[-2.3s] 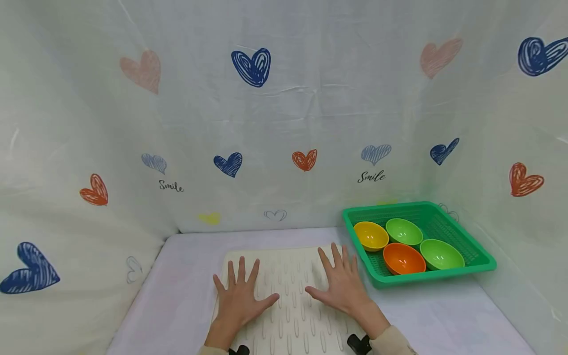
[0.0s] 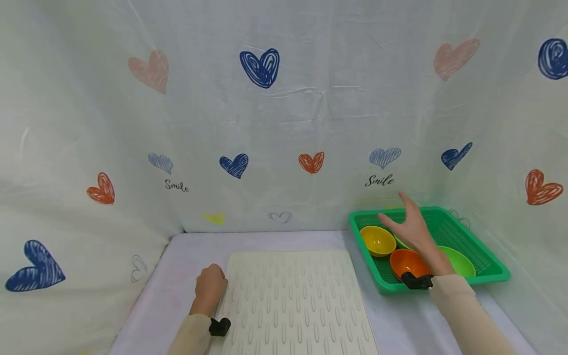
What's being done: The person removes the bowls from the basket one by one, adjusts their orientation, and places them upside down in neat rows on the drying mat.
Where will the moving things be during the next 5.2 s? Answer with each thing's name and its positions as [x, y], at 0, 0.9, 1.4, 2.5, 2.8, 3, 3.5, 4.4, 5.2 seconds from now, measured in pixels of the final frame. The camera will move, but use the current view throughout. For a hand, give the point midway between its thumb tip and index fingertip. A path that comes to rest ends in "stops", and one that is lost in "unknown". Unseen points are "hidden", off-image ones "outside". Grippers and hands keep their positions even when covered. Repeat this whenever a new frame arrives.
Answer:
yellow bowl: [378, 241] [378, 241] [378, 241] [374, 239] [373, 239] [373, 239] [375, 235] [375, 230] [366, 228]
right hand: [392, 204] [397, 213] [386, 219] [374, 237] [373, 241] [373, 242] [377, 238] [377, 229] [367, 228]

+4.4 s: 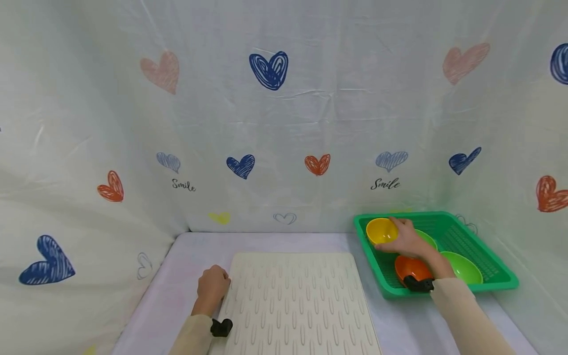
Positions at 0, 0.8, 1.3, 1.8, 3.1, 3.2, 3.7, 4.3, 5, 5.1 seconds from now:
yellow bowl: [382, 233] [373, 231] [360, 233] [347, 238] [317, 255] [316, 256] [310, 259] [302, 262] [298, 266] [298, 267]
left hand: [224, 283] [223, 283] [223, 283] [223, 283] [222, 284] [223, 283] [224, 283] [223, 282] [258, 265] [263, 264]
right hand: [383, 233] [373, 231] [358, 234] [344, 239] [313, 257] [312, 258] [306, 262] [298, 265] [293, 268] [293, 269]

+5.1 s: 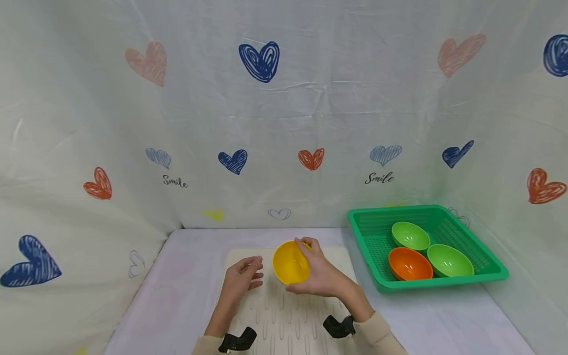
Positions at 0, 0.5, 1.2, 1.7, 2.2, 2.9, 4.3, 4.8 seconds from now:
yellow bowl: [292, 263] [292, 272] [293, 280] [294, 282] [295, 284] [295, 282] [299, 286] [300, 286]
left hand: [257, 261] [277, 274] [278, 279] [278, 280] [281, 278] [291, 282] [301, 296] [302, 299]
right hand: [287, 265] [288, 274] [289, 282] [289, 279] [293, 276] [299, 271] [300, 275] [299, 281]

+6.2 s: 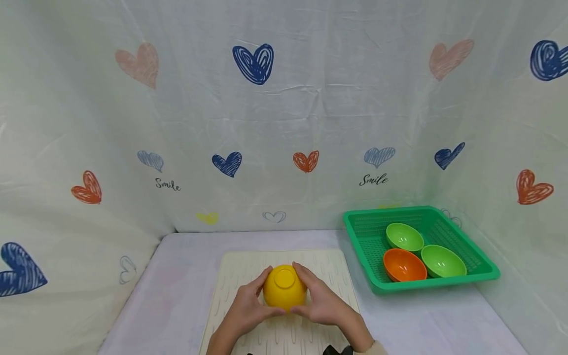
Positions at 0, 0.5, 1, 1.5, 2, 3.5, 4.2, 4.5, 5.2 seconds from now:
yellow bowl: [285, 288] [270, 291] [257, 290] [248, 281] [242, 276] stops
left hand: [276, 291] [262, 293] [248, 293] [238, 285] [230, 279] [214, 277] [209, 290] stops
right hand: [288, 288] [273, 290] [258, 290] [250, 282] [243, 275] [242, 275] [245, 270] [269, 246] [345, 206]

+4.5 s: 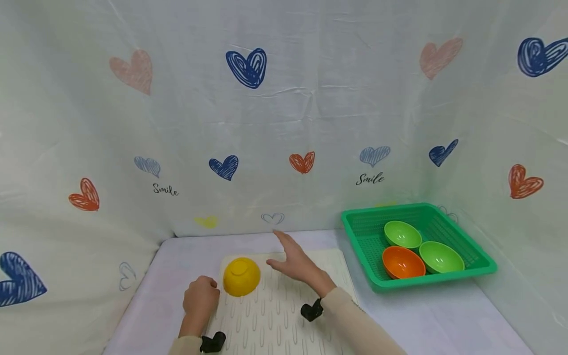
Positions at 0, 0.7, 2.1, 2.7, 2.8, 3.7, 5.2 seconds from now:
small green bowl: [403, 235] [403, 235] [399, 232] [399, 232] [399, 232] [387, 220] [334, 245]
right hand: [267, 247] [342, 205] [398, 227] [400, 232] [400, 234] [387, 221] [331, 247]

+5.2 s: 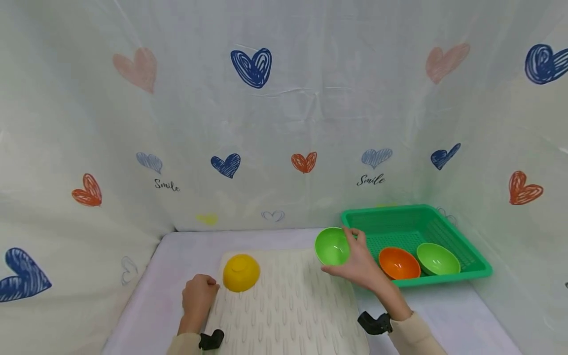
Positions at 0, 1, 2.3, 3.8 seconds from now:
small green bowl: [334, 247] [326, 252] [308, 261] [292, 269]
left hand: [211, 290] [212, 288] [202, 256] [279, 271]
right hand: [331, 248] [324, 252] [306, 261] [289, 269]

